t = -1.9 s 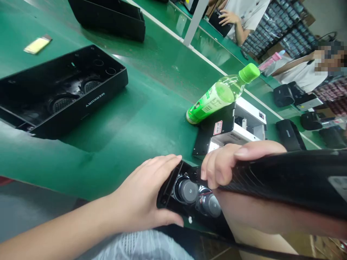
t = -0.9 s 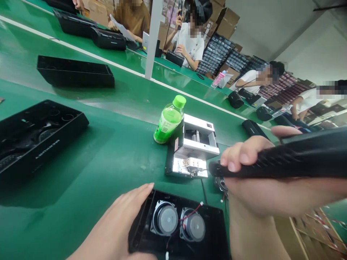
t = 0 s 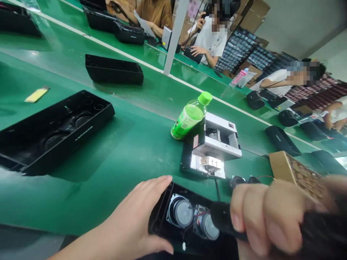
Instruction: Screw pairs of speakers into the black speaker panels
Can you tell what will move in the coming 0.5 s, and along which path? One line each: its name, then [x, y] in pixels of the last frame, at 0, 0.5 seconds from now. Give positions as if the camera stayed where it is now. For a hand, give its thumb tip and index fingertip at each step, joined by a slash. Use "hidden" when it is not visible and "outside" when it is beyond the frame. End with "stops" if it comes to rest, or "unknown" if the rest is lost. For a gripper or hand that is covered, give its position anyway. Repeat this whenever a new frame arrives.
black electric screwdriver: [272, 195] [223, 242]
black speaker panel with two fitted speakers: [192, 222] [183, 219]

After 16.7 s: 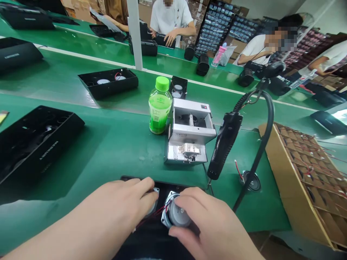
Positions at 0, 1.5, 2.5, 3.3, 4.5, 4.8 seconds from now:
round silver speaker: [178, 211] [185, 210] [175, 204] stops
left hand: [134, 206]/[150, 207] [144, 211]/[148, 196] [141, 211]/[151, 192] [140, 201]/[140, 201] [139, 215]/[146, 195] [135, 207]/[150, 194]
right hand: [178, 229]/[176, 213] [183, 216]/[175, 201] [178, 219]/[174, 203] [179, 217]/[175, 207] [178, 215]/[171, 203] [181, 216]/[172, 206]

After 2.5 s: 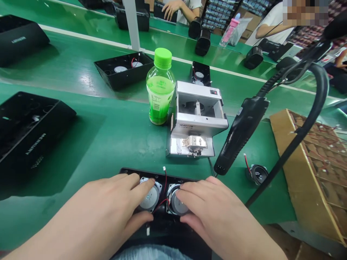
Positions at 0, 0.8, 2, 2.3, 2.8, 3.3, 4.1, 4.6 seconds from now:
left hand: [142, 207]/[151, 187] [140, 198]/[140, 196] [139, 212]/[147, 190] [135, 204]/[151, 189] [138, 201]/[150, 187] [137, 201]/[148, 187] [140, 200]/[147, 189] [140, 201]/[150, 189]

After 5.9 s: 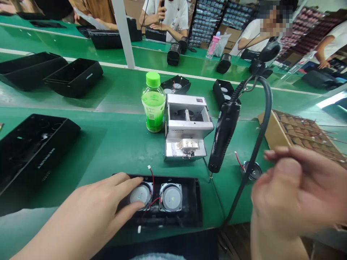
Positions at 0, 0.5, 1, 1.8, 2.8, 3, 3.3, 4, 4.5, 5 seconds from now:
black electric screwdriver: [223, 137] [230, 136] hidden hidden hidden hidden hidden [247, 167] [222, 161] [218, 168]
left hand: [134, 198]/[140, 184] [164, 206]/[171, 185] [162, 208]/[168, 197] [171, 210]/[170, 195] [168, 212]/[169, 195] [167, 211]/[169, 193] [169, 212]/[170, 193] [164, 209]/[171, 192] [166, 211]/[173, 197] [168, 210]/[173, 194]
right hand: [283, 163]/[296, 146] [230, 130]/[220, 129] unknown

